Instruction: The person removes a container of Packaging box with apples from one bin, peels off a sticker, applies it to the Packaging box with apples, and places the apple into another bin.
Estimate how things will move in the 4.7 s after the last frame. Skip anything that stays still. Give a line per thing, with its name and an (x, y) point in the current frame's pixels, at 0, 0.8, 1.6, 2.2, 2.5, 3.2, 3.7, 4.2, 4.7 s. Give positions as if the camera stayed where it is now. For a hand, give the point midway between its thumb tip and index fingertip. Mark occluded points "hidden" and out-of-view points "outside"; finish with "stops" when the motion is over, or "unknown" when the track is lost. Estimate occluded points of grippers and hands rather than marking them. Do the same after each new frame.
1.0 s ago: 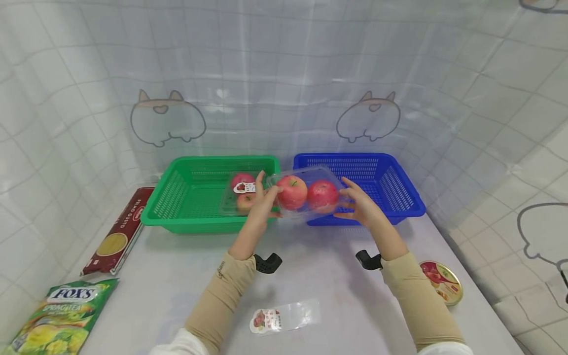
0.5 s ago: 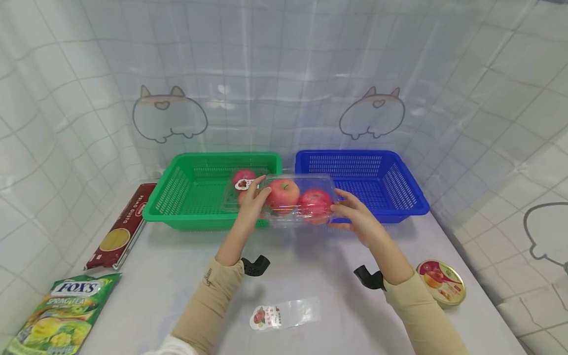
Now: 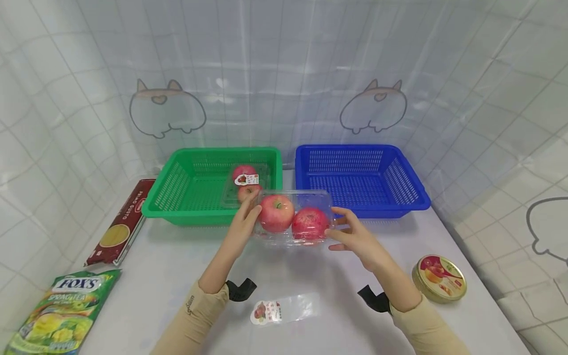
clear plastic box with two red apples: (294, 218) (288, 249) stops
white and red fruit label sticker: (266, 312) (266, 312) (266, 312) (266, 312) (270, 315) (269, 300) (269, 305) (270, 309) (272, 312)
left hand: (251, 198) (250, 235) (249, 238) (253, 307) (258, 322) (259, 298) (257, 303) stops
right hand: (322, 221) (313, 253) (310, 254) (297, 254) (275, 275) (259, 299) (261, 303) stops

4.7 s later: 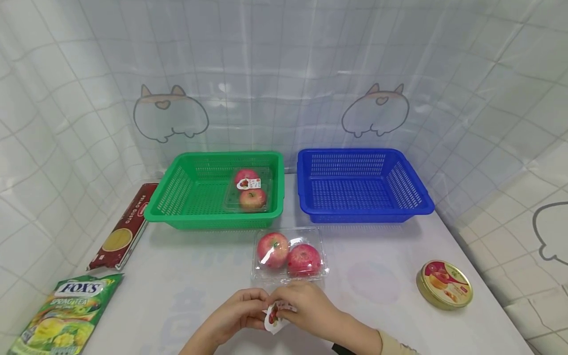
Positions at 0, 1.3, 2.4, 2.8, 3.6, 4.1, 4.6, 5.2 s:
white and red fruit label sticker: (274, 318) (285, 286) (286, 251) (287, 249) (288, 250) (287, 251) (287, 254) (293, 256)
left hand: (261, 310) (245, 304) (278, 249) (278, 259) (273, 246) (255, 237) (255, 240) (252, 235)
right hand: (264, 313) (279, 277) (285, 255) (284, 257) (291, 252) (308, 238) (308, 240) (313, 235)

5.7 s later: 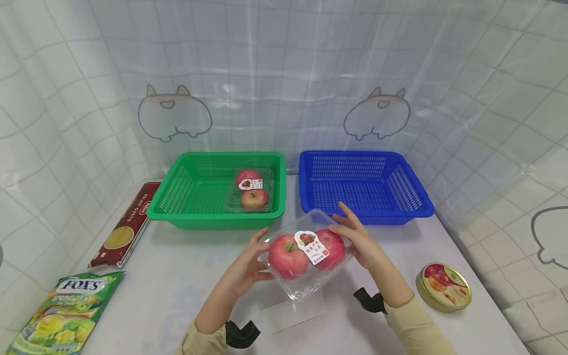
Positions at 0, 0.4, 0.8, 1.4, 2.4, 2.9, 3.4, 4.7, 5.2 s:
clear plastic box with two red apples: (305, 254) (308, 254) (302, 241) (281, 221) (248, 201) (217, 184) (203, 181) (200, 194) (200, 196)
white and red fruit label sticker: (311, 247) (313, 243) (306, 231) (282, 211) (249, 193) (219, 174) (205, 171) (199, 185) (197, 190)
left hand: (261, 238) (267, 245) (262, 240) (245, 230) (212, 212) (156, 210) (147, 217) unknown
right hand: (329, 215) (332, 204) (333, 199) (309, 216) (266, 205) (232, 182) (213, 178) (205, 186) (207, 194)

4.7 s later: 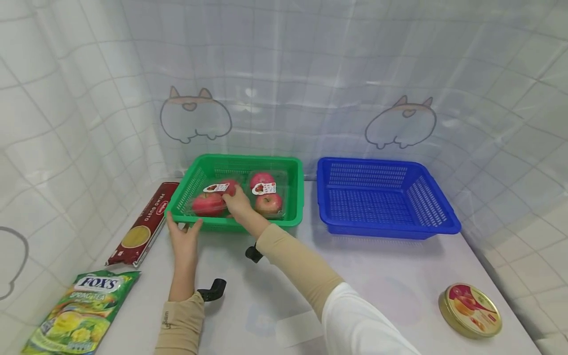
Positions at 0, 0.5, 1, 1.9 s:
right hand: (221, 189) (223, 197) (221, 197) (249, 192)

